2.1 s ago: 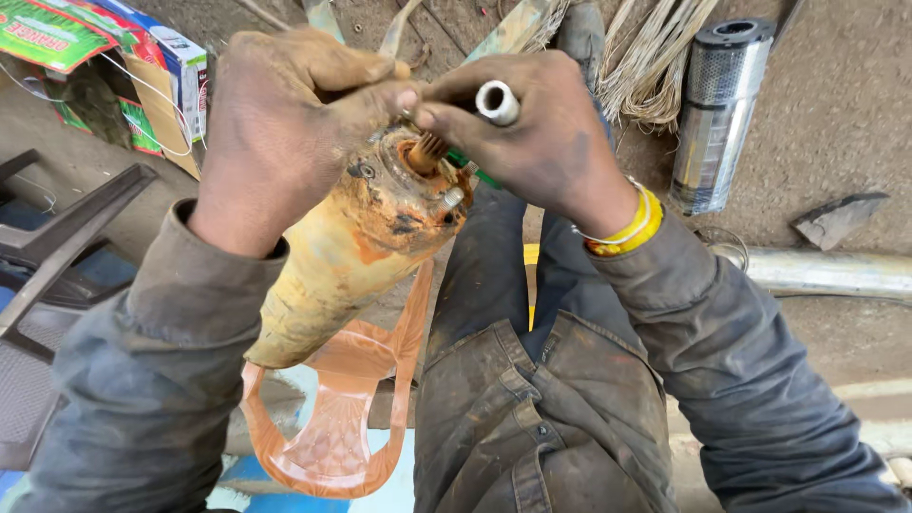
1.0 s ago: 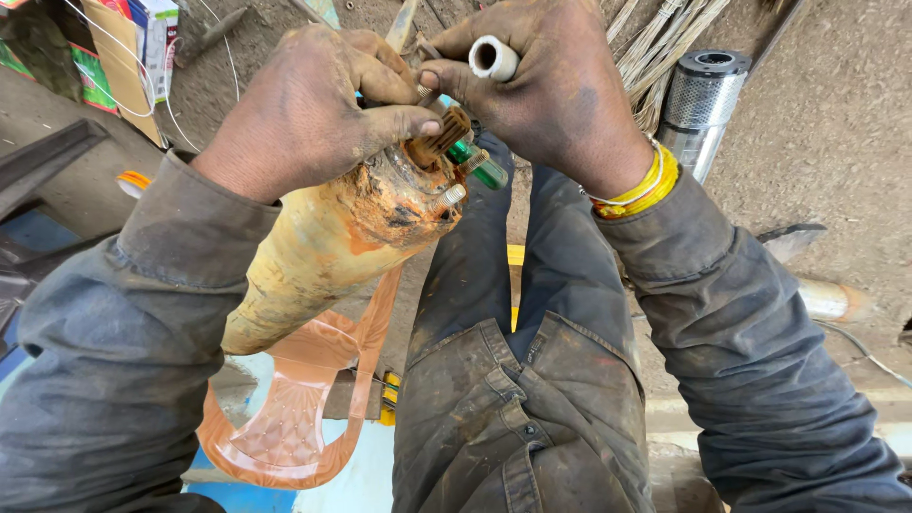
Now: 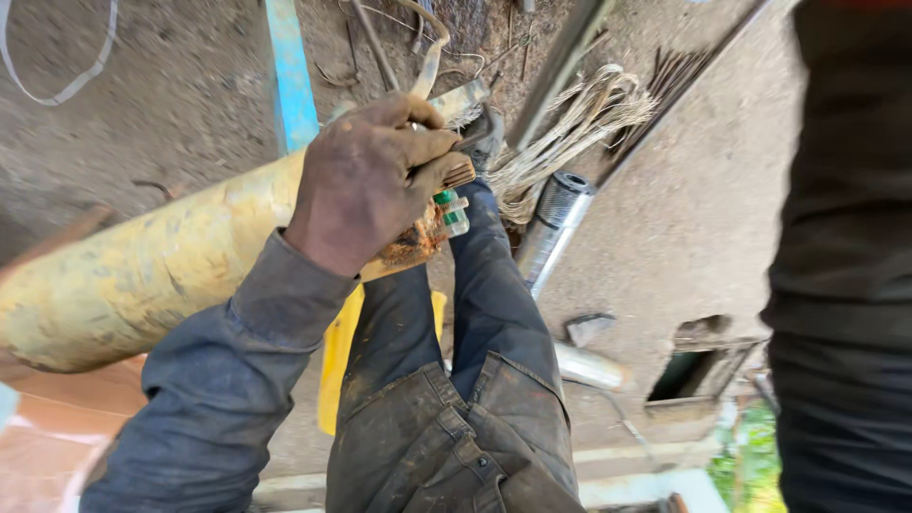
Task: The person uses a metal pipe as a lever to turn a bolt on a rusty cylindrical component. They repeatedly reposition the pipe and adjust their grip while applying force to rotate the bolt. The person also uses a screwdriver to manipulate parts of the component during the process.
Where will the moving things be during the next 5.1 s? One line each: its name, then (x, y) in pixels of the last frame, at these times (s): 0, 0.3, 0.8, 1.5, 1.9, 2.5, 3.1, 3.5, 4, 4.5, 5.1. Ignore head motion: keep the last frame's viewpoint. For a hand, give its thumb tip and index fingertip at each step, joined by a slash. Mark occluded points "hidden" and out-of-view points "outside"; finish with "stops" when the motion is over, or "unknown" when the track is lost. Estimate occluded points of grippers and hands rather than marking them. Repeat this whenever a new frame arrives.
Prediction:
silver metal pipe: (566, 64) (441, 38) (403, 81) (606, 346) (530, 255) (462, 54) (629, 284) (522, 206) outside (505, 166) outside
rusty yellow cylindrical motor: (200, 256) (195, 262) (203, 266) (205, 272) (225, 277) (225, 265) (212, 259) (217, 258) (213, 248) (222, 228) (246, 239)
dark L-shaped hex key: (475, 135) (481, 122) (481, 128) (467, 139) (425, 133) (431, 176) (466, 236) (431, 108) (435, 114) (439, 121) (465, 102)
left hand: (455, 161)/(451, 138) (469, 162)/(463, 146) (473, 159)/(467, 138) (453, 158)/(446, 139) (354, 146)/(345, 105) (342, 198)/(329, 149) (340, 152)/(334, 121) (333, 141)/(329, 117) (337, 169)/(333, 137) (339, 137)/(336, 116) (369, 142)/(359, 122)
right hand: (516, 12)/(521, 1) (170, 137)/(178, 108) (455, 54)/(513, 11) (648, 481)/(680, 512) (603, 369)/(572, 333) outside (525, 292)/(525, 227) (560, 220)/(521, 211) outside (538, 181)/(528, 160) outside

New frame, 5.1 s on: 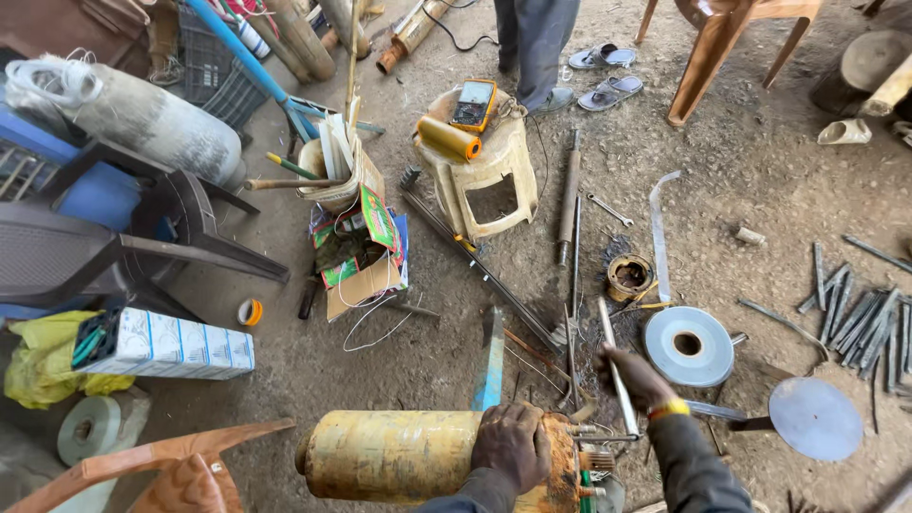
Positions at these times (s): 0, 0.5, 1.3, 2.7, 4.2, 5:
silver metal pipe: (617, 368) (678, 483) (606, 333) (609, 379) (619, 445) (543, 296)
dark L-shaped hex key: (604, 437) (612, 436) (611, 448) (587, 459) (588, 440) (580, 442)
left hand: (541, 428)/(536, 417) (549, 427)/(545, 416) (540, 441)/(535, 421) (523, 438)/(526, 415) outside (541, 350)/(531, 318)
right hand: (598, 341)/(592, 357) (720, 469)/(708, 458) (595, 348)/(599, 346) (609, 377)/(593, 388) (614, 459)/(617, 450) (605, 422)/(591, 459)

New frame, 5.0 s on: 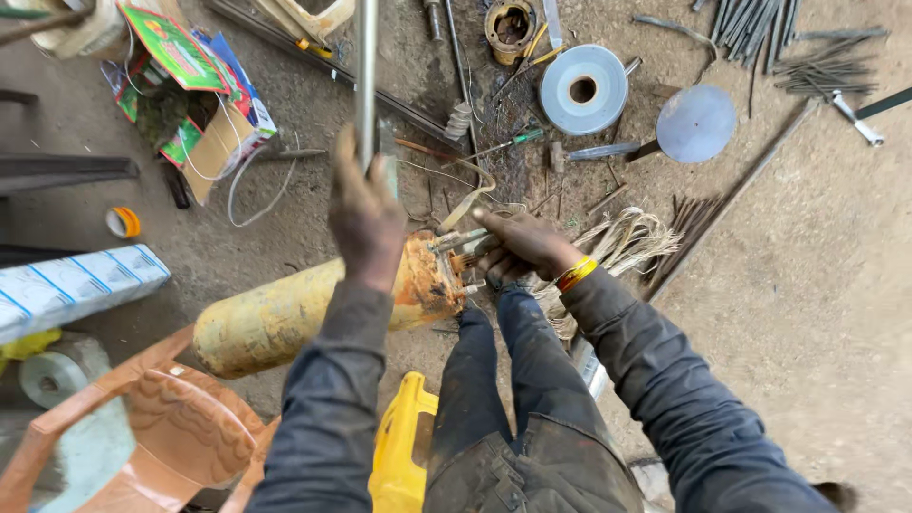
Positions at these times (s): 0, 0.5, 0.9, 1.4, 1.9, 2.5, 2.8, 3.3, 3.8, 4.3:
silver metal pipe: (366, 100) (358, 188) (381, 197) (383, 206) (378, 214) (383, 208) (375, 202) (367, 201) stops
dark L-shaped hex key: (463, 239) (466, 251) (485, 246) (477, 244) (480, 247) (499, 244) (507, 245) (478, 246) (470, 247) (489, 249)
left hand: (389, 166)/(363, 132) (351, 248)/(329, 223) (372, 245)/(353, 221) (380, 250)/(361, 224) (376, 250)/(358, 226) (378, 246)/(359, 223) (371, 246)/(351, 223) (364, 249)/(344, 225) stops
right hand: (481, 214)/(478, 250) (506, 257)/(478, 240) (503, 243)/(517, 261) (502, 253)/(495, 228) (497, 226)/(509, 250) (527, 222)/(508, 231) (533, 252)/(539, 268) (500, 245)/(490, 219) (501, 247)/(486, 235) (511, 259)/(508, 274)

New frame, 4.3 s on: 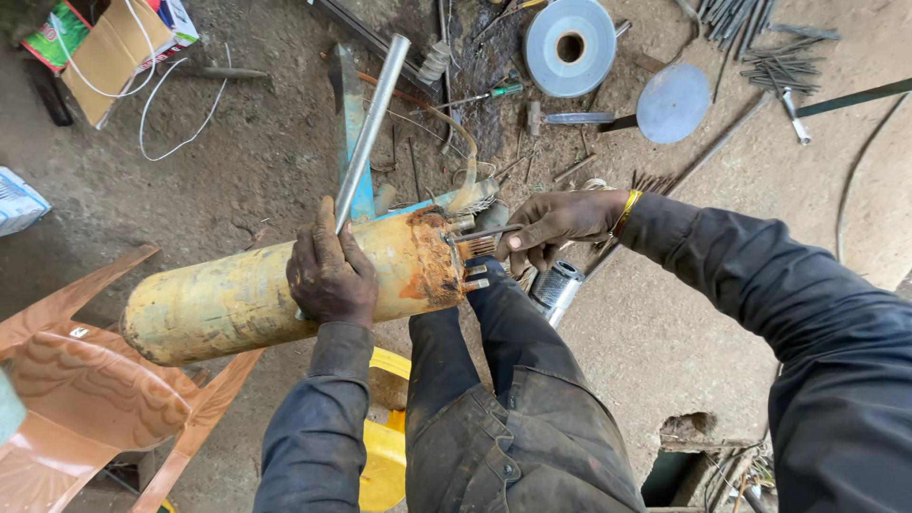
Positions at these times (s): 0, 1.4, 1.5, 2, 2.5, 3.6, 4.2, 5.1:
silver metal pipe: (356, 164) (337, 151) (335, 144) (336, 153) (341, 159) (358, 175) (356, 172) (348, 171)
dark L-shaped hex key: (489, 232) (461, 236) (465, 235) (465, 238) (460, 235) (471, 232) (467, 233) (460, 235)
dark metal bolt: hidden (428, 241) (436, 240) (436, 242) (437, 240) (456, 237) (452, 238) (445, 239)
left hand: (346, 226)/(325, 198) (330, 225)/(309, 198) (327, 226)/(304, 201) (332, 226)/(308, 200) (335, 225)/(312, 198) (352, 224)/(329, 197) (345, 223)/(325, 197) (343, 224)/(319, 198)
right hand: (515, 247)/(505, 259) (503, 250)/(491, 234) (508, 244)/(487, 216) (522, 245)/(490, 226) (481, 241)/(496, 253) (502, 235)/(518, 222) (497, 242)/(515, 229) (500, 247)/(508, 239)

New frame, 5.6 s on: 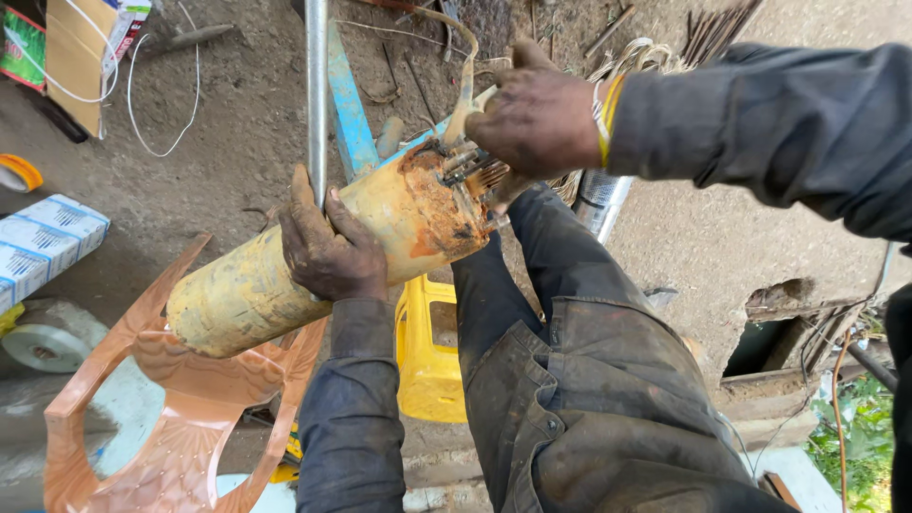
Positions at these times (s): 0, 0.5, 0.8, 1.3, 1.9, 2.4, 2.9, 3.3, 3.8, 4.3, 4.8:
silver metal pipe: (316, 121) (311, 119) (311, 112) (308, 121) (308, 119) (557, 139) (626, 192) (605, 171) (589, 164) (588, 155) (608, 214)
dark L-shaped hex key: (470, 167) (467, 173) (465, 170) (464, 171) (526, 147) (571, 187) hidden hidden hidden hidden hidden
dark metal bolt: (449, 178) (443, 182) (442, 179) (441, 181) (492, 149) (566, 152) hidden hidden hidden hidden hidden
left hand: (333, 191)/(297, 168) (327, 191)/(294, 167) (327, 192)/(293, 168) (325, 193)/(292, 170) (328, 192)/(294, 167) (522, 252)/(507, 206) (595, 188)/(600, 202) (562, 165)/(550, 165) (558, 145)/(538, 137) (576, 131)/(558, 138) (587, 214)/(575, 216)
right hand: (505, 182)/(525, 160) (492, 165)/(507, 146) (493, 159)/(508, 157) (505, 171)/(515, 161) (550, 157)/(565, 153) (589, 225)/(554, 210) (608, 223)/(595, 210) (604, 207)/(604, 207) (589, 202)/(590, 210) (580, 193)/(583, 201) (584, 231)/(576, 246)

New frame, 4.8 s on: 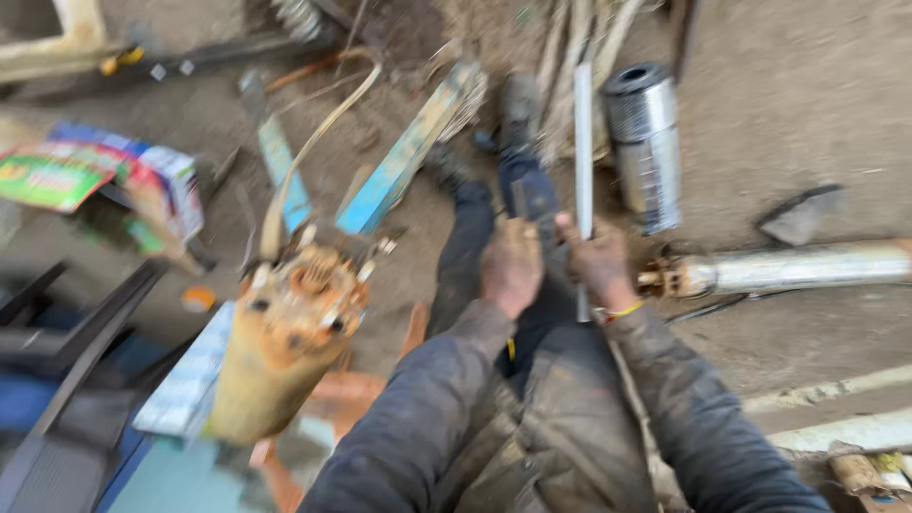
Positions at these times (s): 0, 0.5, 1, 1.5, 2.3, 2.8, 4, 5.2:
silver metal pipe: (584, 185) (550, 197) (504, 208) (444, 187) (438, 238) (435, 189) (390, 197) (439, 354)
rusty yellow cylindrical motor: (282, 349) (282, 349) (282, 349) (302, 338) (293, 349) (272, 331) (319, 337) (291, 347)
dark L-shaped hex key: hidden (502, 226) (453, 253) (443, 233) (428, 230) (420, 265) hidden (392, 268)
left hand: (528, 213)/(524, 216) (526, 276)/(513, 277) (429, 374)/(424, 359) (227, 453)/(236, 417) (244, 413)/(262, 379) (205, 378)/(203, 357) (367, 289)/(368, 275) (369, 294)/(358, 278)
right hand: (558, 220)/(561, 236) (519, 248)/(517, 241) (475, 277)/(461, 272) (440, 199)/(426, 213) (431, 215)/(417, 230) (439, 281)/(445, 265) (391, 268)/(401, 254) (436, 380)/(416, 396)

